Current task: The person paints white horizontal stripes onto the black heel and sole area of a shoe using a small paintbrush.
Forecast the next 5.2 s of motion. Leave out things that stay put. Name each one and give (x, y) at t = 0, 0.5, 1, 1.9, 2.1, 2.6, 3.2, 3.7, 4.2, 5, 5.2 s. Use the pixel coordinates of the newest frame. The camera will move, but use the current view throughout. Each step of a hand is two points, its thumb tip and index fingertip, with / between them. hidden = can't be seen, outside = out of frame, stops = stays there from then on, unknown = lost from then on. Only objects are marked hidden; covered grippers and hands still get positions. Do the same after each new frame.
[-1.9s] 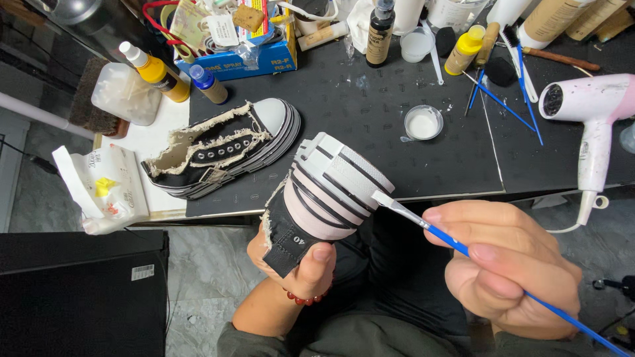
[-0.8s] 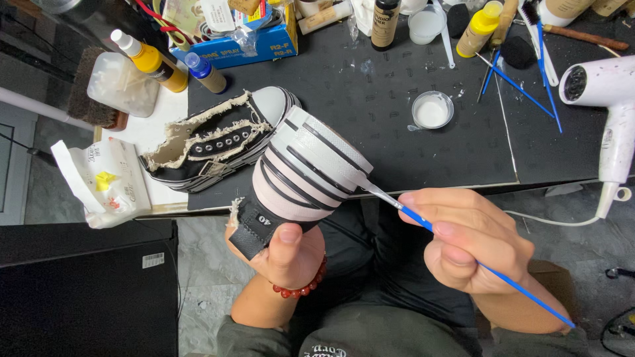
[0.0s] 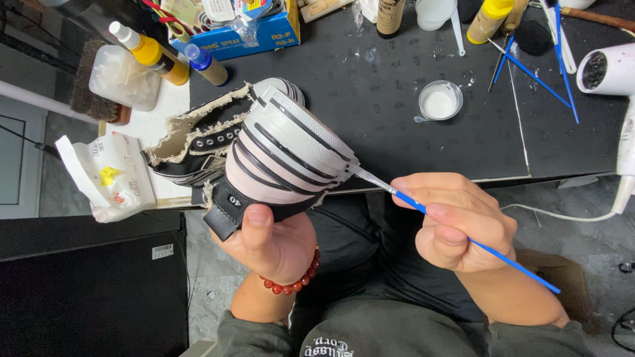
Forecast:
black platform sneaker with striped sole: (280, 162) (328, 170) (343, 173) (345, 126) (347, 122) (347, 118) stops
blue flat-tipped paintbrush: (454, 229) (539, 229) (507, 137) (446, 72) (424, 82) (412, 108) (413, 134) (415, 117) (406, 131) (406, 129) (415, 118)
left hand: (259, 214)/(252, 173) (316, 171)/(279, 129) (338, 124)/(330, 107) (340, 90)/(328, 84) stops
right hand: (442, 228)/(442, 198) (569, 229)/(556, 195) (501, 137)/(499, 126) (428, 88)/(431, 76) (417, 94)/(421, 82) (405, 118)/(418, 109) (415, 136)/(417, 128) (412, 127)/(416, 115) (410, 140)/(410, 125) (408, 133)/(410, 123) (416, 126)/(418, 115)

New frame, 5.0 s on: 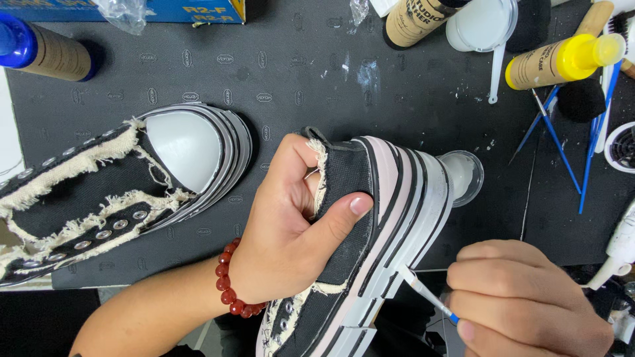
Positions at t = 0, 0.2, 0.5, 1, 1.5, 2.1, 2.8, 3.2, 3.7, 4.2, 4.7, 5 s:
black platform sneaker with striped sole: (357, 250) (359, 250) (364, 250) (348, 271) stops
blue flat-tipped paintbrush: (452, 318) (472, 315) (512, 295) (554, 280) (521, 292) (520, 316) (540, 278) (548, 281) (544, 313) (532, 328) (532, 322) (530, 316)
left hand: (359, 200)/(336, 173) (359, 201)/(336, 175) (368, 201)/(346, 174) (389, 231)/(378, 183) (384, 234)/(368, 180) (388, 237)/(373, 182) (389, 236)/(375, 184) (389, 234)/(378, 184) (389, 233)/(375, 184) (389, 232)/(374, 182) stops
right hand: (454, 326)/(461, 314) (473, 335)/(478, 312) (535, 322)/(526, 296) (502, 306)/(500, 287) (429, 324)/(440, 293) (422, 324)/(434, 287) (440, 289)/(457, 257) (429, 281)/(455, 248) (440, 316)/(459, 274) (437, 328)/(456, 285) (433, 318)/(453, 281) (434, 316)/(454, 275)

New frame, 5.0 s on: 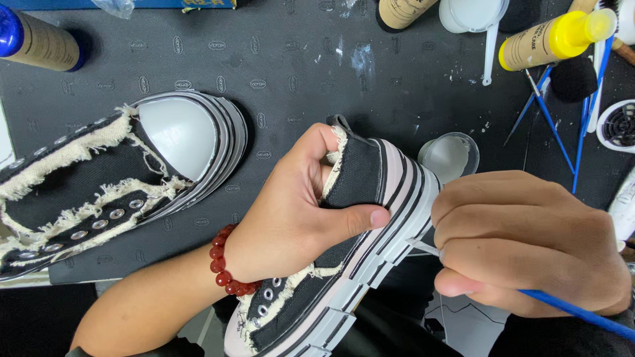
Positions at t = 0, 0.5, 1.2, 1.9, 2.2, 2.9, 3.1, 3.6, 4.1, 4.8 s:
blue flat-tipped paintbrush: (528, 293) (517, 304) (511, 309) (513, 294) (526, 295) (541, 255) (532, 284) (535, 290) (545, 270) (609, 211)
right hand: (432, 297)/(451, 255) (427, 309)/(443, 267) (421, 312)/(438, 276) (424, 302)/(436, 263) (430, 303)/(447, 266) (439, 259)/(463, 228) (432, 285)/(454, 259) (433, 289)/(455, 258) (435, 264)/(462, 237) (465, 223)/(490, 212)

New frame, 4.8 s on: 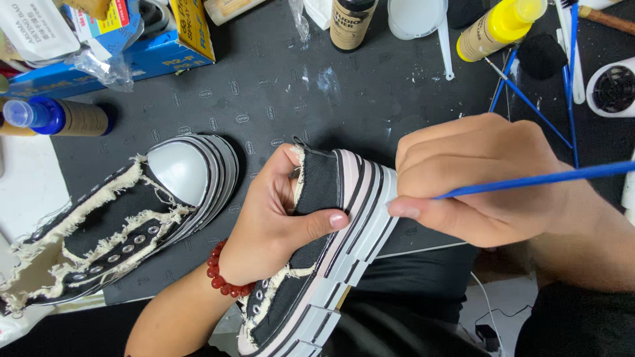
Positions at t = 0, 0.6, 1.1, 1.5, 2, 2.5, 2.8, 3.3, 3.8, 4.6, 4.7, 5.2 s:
black platform sneaker with striped sole: (321, 258) (331, 258) (333, 257) (333, 259) (332, 259) (333, 260) (334, 260) (333, 266) (356, 243) (411, 239) (411, 240) (400, 230)
blue flat-tipped paintbrush: (511, 182) (555, 141) (560, 138) (557, 157) (556, 149) (548, 144) (553, 148) (573, 100) outside hidden hidden hidden
left hand: (343, 215)/(325, 174) (346, 235)/(329, 180) (349, 237)/(332, 183) (348, 239)/(331, 182) (349, 241)/(331, 184) (349, 242)/(333, 183) (348, 243)/(332, 183) (346, 250)/(333, 182) (342, 273)/(340, 183) (413, 266)/(400, 220) (409, 266)/(398, 225) (394, 259)/(378, 220)
right hand: (392, 215)/(412, 202) (451, 187)/(451, 188) (447, 201)/(455, 197) (450, 206)/(457, 200) (439, 216)/(449, 208) (440, 193)/(448, 190) (438, 196)/(447, 196) (469, 144)/(467, 159) outside unknown

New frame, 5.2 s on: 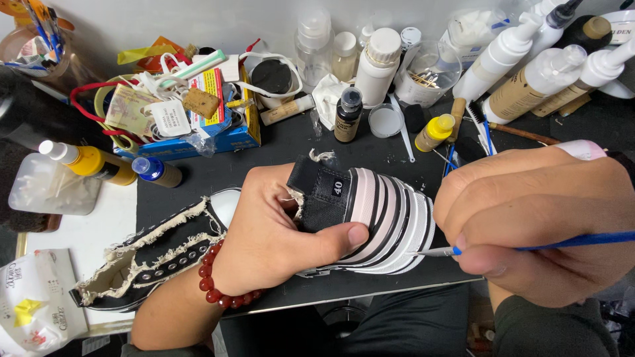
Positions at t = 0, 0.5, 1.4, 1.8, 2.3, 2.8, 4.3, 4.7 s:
black platform sneaker with striped sole: (361, 218) (363, 217) (364, 218) (364, 218) (363, 222) (362, 223) (362, 228) (361, 241)
blue flat-tipped paintbrush: (531, 247) (535, 239) (540, 261) (542, 264) (572, 228) (578, 251) (591, 226) (585, 263)
left hand: (359, 235)/(350, 214) (359, 235)/(347, 219) (360, 236)/(346, 218) (361, 234)/(350, 216) (356, 237)/(349, 215) (356, 238)/(347, 220) (352, 242)/(350, 219) (341, 259)/(343, 231)
right hand: (470, 257)/(471, 244) (477, 252)/(472, 235) (486, 285)/(485, 261) (484, 291)/(479, 266) (503, 253)/(486, 230) (523, 294)/(482, 256) (523, 260)/(491, 238) (575, 308)/(506, 266)

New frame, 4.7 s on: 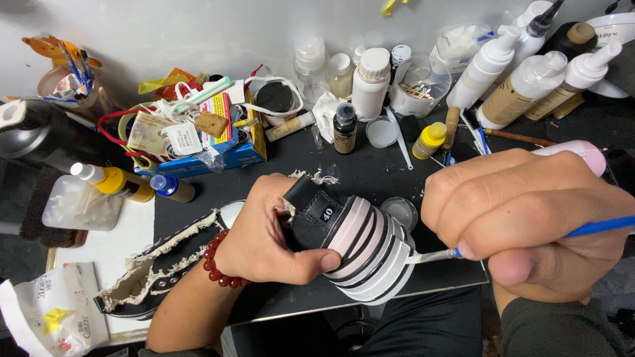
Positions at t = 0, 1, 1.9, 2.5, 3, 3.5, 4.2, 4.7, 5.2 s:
blue flat-tipped paintbrush: (526, 241) (515, 256) (512, 254) (508, 269) (496, 238) (493, 229) (493, 227) (497, 257) (496, 259)
left hand: (331, 257)/(333, 231) (325, 263)/(330, 233) (318, 264)/(321, 232) (319, 265)/(324, 235) (320, 267)/(328, 238) (324, 267)/(327, 237) stops
right hand: (512, 277)/(467, 250) (484, 294)/(455, 267) (484, 291)/(454, 268) (479, 314)/(440, 284) (445, 299)/(420, 276) (436, 295)/(416, 275) (443, 279)/(426, 264) (465, 303)/(433, 278) (460, 304)/(432, 277)

